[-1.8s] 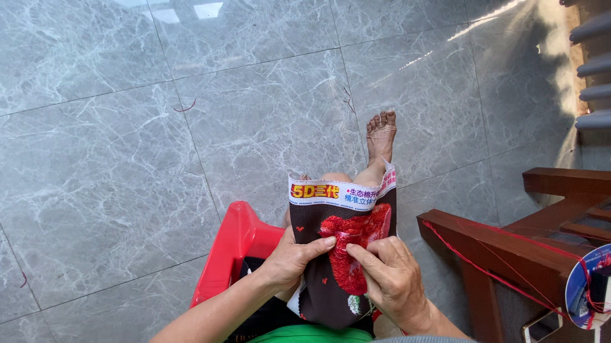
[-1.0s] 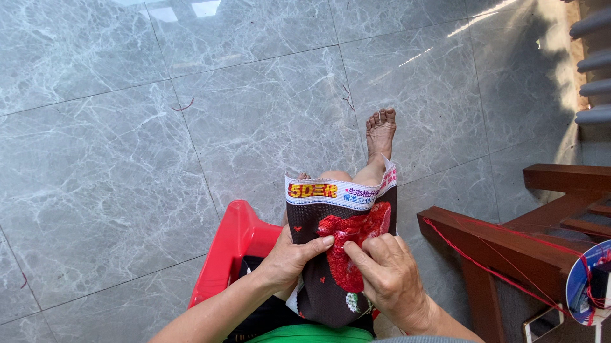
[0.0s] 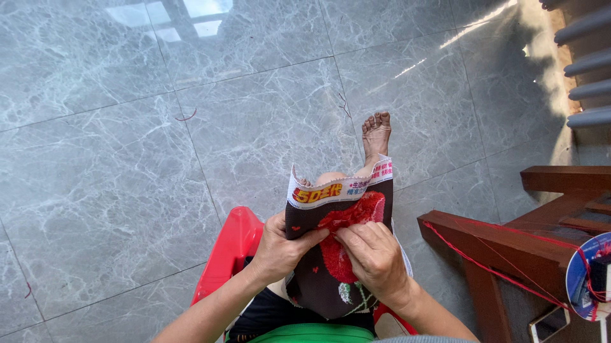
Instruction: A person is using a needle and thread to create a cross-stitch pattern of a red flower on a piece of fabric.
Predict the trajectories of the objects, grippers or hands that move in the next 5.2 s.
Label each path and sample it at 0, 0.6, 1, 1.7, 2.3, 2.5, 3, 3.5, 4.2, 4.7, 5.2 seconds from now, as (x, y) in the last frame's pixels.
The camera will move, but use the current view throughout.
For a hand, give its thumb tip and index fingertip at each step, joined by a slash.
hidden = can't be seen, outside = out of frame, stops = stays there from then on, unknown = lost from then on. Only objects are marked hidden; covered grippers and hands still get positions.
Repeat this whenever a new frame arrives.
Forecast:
cross-stitch fabric with red flower: (339, 243) (354, 236) (365, 238) (360, 250) (370, 239) (369, 233) (368, 227) (366, 229) (444, 308) (332, 336) (329, 269)
left hand: (328, 232)/(327, 211) (353, 209)/(348, 192) (376, 217)/(380, 196) (371, 226)/(364, 215) (376, 213)/(373, 201) (365, 200)/(362, 189) (362, 192)/(359, 180) (353, 211)/(359, 181) (289, 290)/(281, 285) (332, 269)/(300, 209) (353, 305)/(369, 282)
right hand: (343, 236)/(339, 231) (402, 208)/(414, 217) (387, 224)/(377, 231) (381, 205)/(367, 196) (405, 175)/(398, 178) (403, 171)/(390, 171) (400, 193)/(391, 189) (399, 184)/(393, 190) outside/(547, 338) outside/(498, 318) (425, 250)/(421, 243)

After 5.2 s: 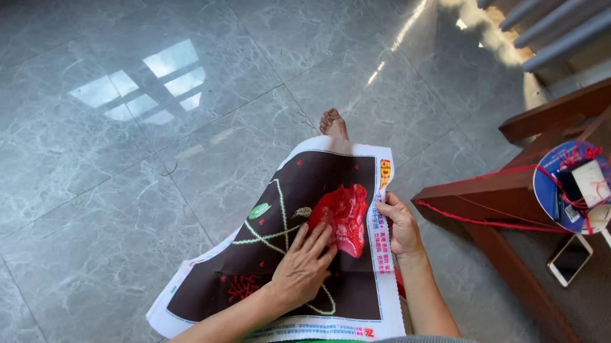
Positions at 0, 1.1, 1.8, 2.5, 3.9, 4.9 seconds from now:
cross-stitch fabric with red flower: (296, 246) (274, 263) (271, 263) (271, 263) (265, 268) (311, 235)
sewing needle: hidden (325, 233) (308, 238) (302, 237) hidden (364, 234)
left hand: (328, 274)/(335, 247) (290, 224)/(291, 203) (289, 223)/(295, 209) (291, 228)/(296, 212) (300, 229)/(307, 221) (356, 232)/(355, 224)
right hand: (378, 203)/(373, 197) (339, 239)/(332, 234) (314, 240)/(310, 233) (308, 242)/(305, 237) (308, 227)/(308, 226) (369, 239)/(367, 243)

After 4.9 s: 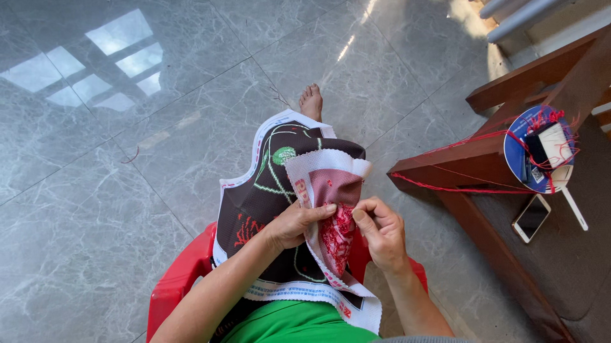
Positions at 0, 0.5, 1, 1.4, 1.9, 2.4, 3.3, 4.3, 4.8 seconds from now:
cross-stitch fabric with red flower: (296, 214) (296, 213) (301, 212) (302, 213) (302, 214) (301, 214) (312, 202) (292, 219) (292, 219)
sewing needle: (350, 209) (352, 215) (355, 212) (355, 214) (357, 223) (372, 236) hidden (306, 221) hidden
left hand: (342, 208)/(340, 200) (341, 204)/(341, 198) (344, 206)/(343, 197) (346, 219)/(344, 200) (346, 214)/(343, 199) (338, 207)/(337, 201) (340, 217)/(344, 220) (304, 227)/(307, 225) (275, 221)/(277, 217)
right hand: (356, 213)/(354, 217) (357, 216)/(356, 220) (363, 210)/(359, 217) (362, 215)/(361, 225) (364, 227)/(360, 219) (380, 240)/(377, 239) (339, 238)/(341, 241) (310, 220)/(311, 223) (423, 169)/(427, 164)

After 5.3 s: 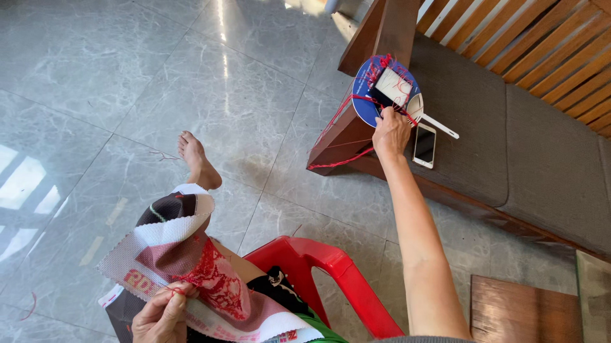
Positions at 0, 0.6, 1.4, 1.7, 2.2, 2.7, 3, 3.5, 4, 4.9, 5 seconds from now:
small black thread snips: (380, 111) (399, 132) (209, 289) (208, 287) (371, 153) (390, 126) (381, 115) (386, 124) stops
sewing needle: hidden hidden hidden hidden hidden hidden hidden (214, 298) (228, 335) hidden hidden
left hand: (180, 297)/(180, 294) (186, 290)/(187, 283) (182, 300)/(181, 303) (183, 302)/(183, 304) (175, 313)/(178, 312) (160, 327)/(170, 324) (194, 305)/(195, 302) (219, 303)/(217, 300) (219, 342)/(218, 338) (284, 342)/(296, 324) (292, 327)/(302, 315)
right hand: (376, 118)/(383, 117) (396, 139)/(393, 129) (221, 292)/(211, 278) (219, 288)/(212, 277) (366, 153)/(370, 144) (388, 127)/(393, 123) (372, 113)/(382, 109) (208, 296)/(204, 295) (289, 237)/(291, 240) (311, 316)/(320, 315) (307, 325)/(320, 317)

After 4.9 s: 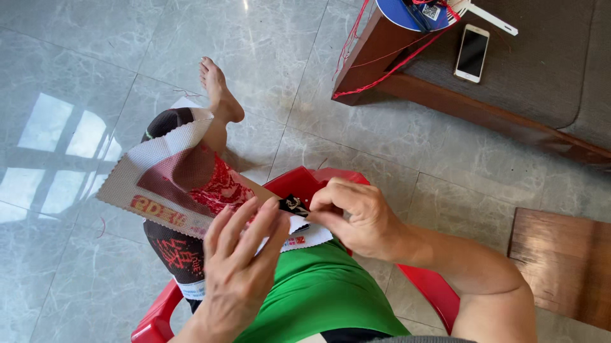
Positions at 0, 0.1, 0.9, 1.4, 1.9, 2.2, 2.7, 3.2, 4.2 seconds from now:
cross-stitch fabric with red flower: (189, 195) (189, 195) (189, 195) (155, 181) (140, 222) (143, 224) (196, 165) (177, 254) (177, 254)
left hand: (276, 233)/(288, 218) (283, 220)/(294, 211) (284, 201)/(284, 196) (219, 170)/(219, 160) (146, 4)/(152, 30) outside/(144, 5) (191, 137)/(178, 123) (209, 178)/(209, 168) (308, 212)/(308, 212)
right hand: (307, 215)/(315, 213) (303, 222)/(313, 214) (290, 202)/(287, 195) (312, 136)/(311, 141) (356, 145)/(352, 147) (377, 131)/(380, 144) (368, 119)/(372, 110) (497, 72)/(499, 60) (373, 191)/(364, 197)

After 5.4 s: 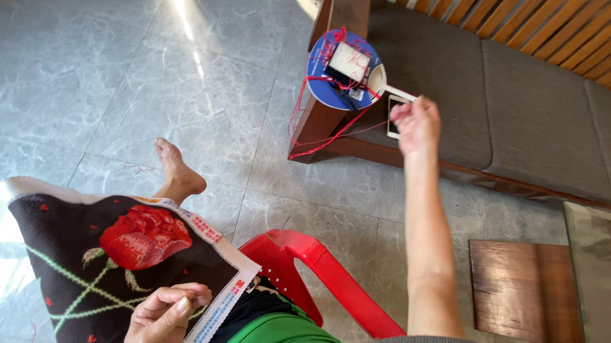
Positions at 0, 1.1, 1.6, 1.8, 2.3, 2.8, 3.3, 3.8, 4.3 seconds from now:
long red thread strand: (348, 134) (220, 220) outside outside outside outside outside hidden outside
left hand: (185, 306)/(189, 302) outside outside unknown
right hand: (419, 96)/(417, 100) (392, 39)/(384, 37) (235, 72)/(232, 76) (229, 92)/(225, 96) (178, 195)/(178, 188) outside outside outside outside

